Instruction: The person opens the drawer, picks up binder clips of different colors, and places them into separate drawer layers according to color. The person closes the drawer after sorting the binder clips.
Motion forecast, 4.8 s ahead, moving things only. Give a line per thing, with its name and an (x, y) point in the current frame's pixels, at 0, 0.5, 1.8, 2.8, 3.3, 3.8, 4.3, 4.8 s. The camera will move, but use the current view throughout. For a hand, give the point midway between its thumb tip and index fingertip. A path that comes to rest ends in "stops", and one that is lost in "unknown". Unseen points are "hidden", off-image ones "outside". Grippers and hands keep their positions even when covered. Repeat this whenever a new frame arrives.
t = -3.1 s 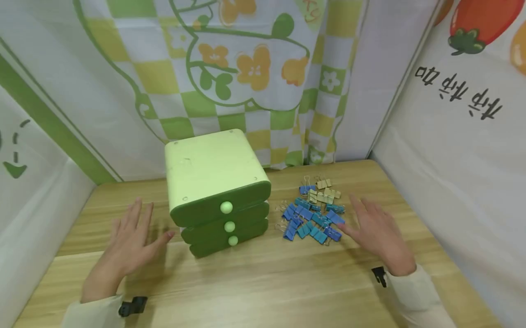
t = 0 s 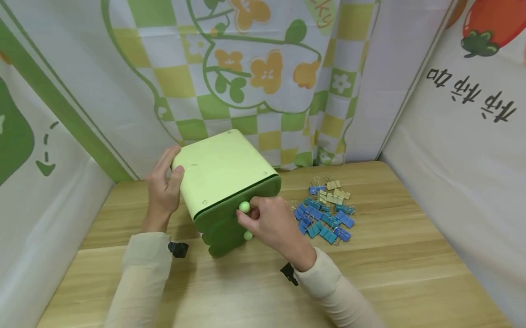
dark green drawer with round knob: (238, 201) (244, 207) (248, 215) stops
bunch of yellow binder clips: (334, 200) (334, 200) (334, 200) (334, 200) (329, 196) (333, 197) (336, 191) (323, 179)
left hand: (175, 157) (176, 155) (177, 152) (178, 147) stops
right hand: (239, 217) (248, 227) (272, 238) (322, 196) (325, 198) (330, 193) (336, 190) (324, 181)

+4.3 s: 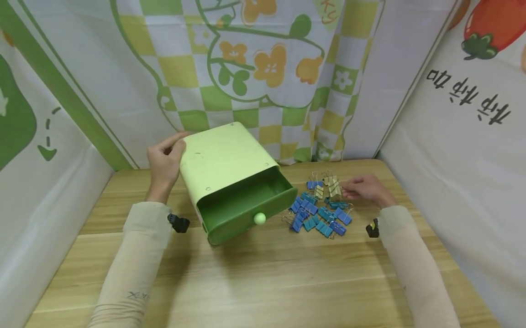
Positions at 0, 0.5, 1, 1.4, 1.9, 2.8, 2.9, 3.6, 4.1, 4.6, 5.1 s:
bunch of yellow binder clips: (334, 187) (322, 175) (304, 163) (290, 155) (248, 183) (219, 214) (221, 215) (225, 217) stops
right hand: (334, 186) (322, 176) (308, 165) (294, 157) (253, 175) (222, 204) (225, 205) (264, 174) (299, 160) (303, 180) (306, 191)

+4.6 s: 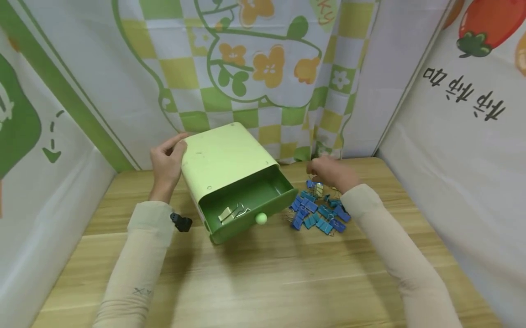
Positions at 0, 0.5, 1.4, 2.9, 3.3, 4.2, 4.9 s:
bunch of yellow binder clips: (319, 190) (320, 191) (321, 192) (285, 170) (261, 188) (240, 207) (232, 213)
right hand: (303, 179) (306, 190) (316, 186) (284, 163) (259, 181) (238, 202) (232, 208)

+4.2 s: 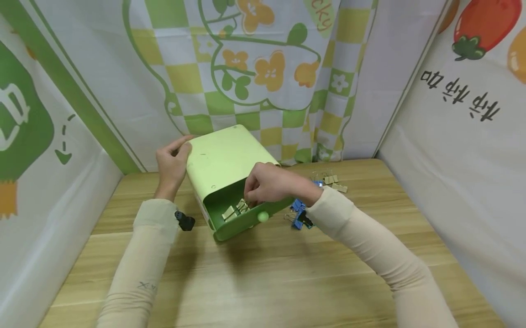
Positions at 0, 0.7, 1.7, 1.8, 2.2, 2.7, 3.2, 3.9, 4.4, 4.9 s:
bunch of yellow binder clips: (242, 206) (235, 212) stops
bunch of yellow binder clips: (339, 188) (339, 188) (339, 188) (339, 188) (339, 188) (339, 188) (333, 189) (322, 180) (314, 171) (287, 174)
right hand: (241, 201) (235, 207) (290, 161) (297, 161) (320, 167) (334, 184) (331, 191) (321, 177) (313, 167) (288, 166)

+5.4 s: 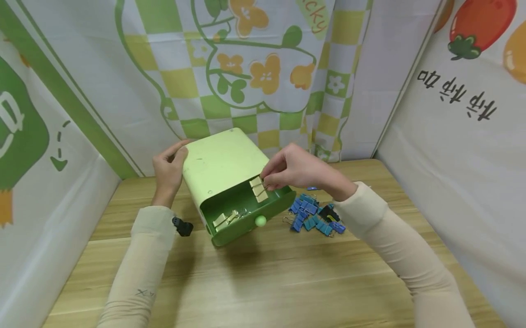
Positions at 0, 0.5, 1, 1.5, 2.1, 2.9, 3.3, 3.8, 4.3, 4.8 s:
bunch of yellow binder clips: (259, 190) (244, 204) (241, 210) stops
right hand: (256, 182) (242, 197) (241, 203) (259, 169) (305, 150) (322, 169) (317, 174) (324, 185) (326, 181) (325, 168)

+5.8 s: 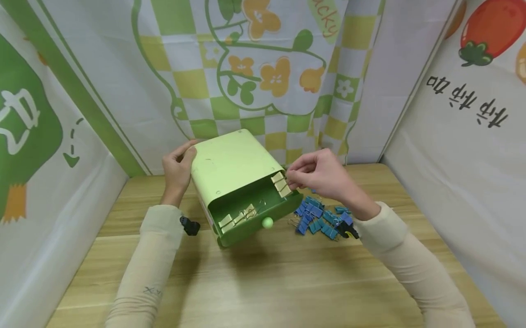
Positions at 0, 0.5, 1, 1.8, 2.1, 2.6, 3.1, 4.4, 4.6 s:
dark green drawer with round knob: (256, 210) (256, 210) (256, 210) (256, 210) (256, 210) (254, 207) (253, 201) (248, 188) (248, 189)
bunch of yellow binder clips: (281, 185) (266, 198) (257, 205) (260, 201) (260, 201) (260, 201) (260, 201) hidden hidden
right hand: (280, 175) (263, 190) (261, 197) (270, 209) (267, 235) (264, 228) (259, 217) (250, 201) (250, 203)

